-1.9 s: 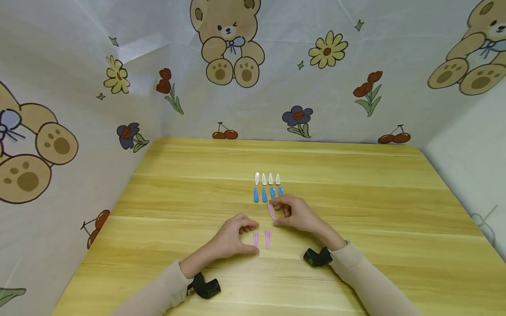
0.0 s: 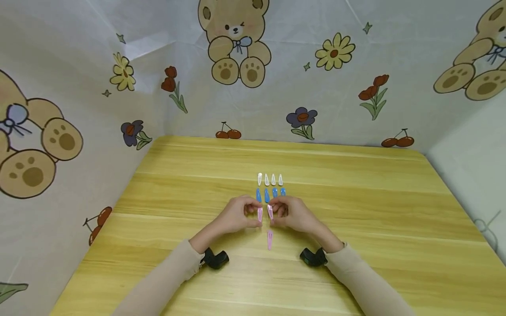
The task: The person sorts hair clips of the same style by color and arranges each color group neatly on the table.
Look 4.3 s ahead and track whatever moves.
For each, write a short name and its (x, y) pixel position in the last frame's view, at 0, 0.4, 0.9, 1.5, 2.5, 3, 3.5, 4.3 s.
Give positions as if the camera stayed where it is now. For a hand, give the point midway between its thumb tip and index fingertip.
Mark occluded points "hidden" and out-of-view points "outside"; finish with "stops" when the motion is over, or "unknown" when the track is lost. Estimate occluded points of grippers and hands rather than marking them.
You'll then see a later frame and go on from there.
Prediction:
pink snap hair clip: (270, 240) (270, 240) (270, 240) (270, 240) (270, 239) (270, 240) (270, 240) (279, 212)
right hand: (273, 215) (272, 215) (271, 216) (272, 215) (272, 242) (271, 244) (271, 242) (281, 212)

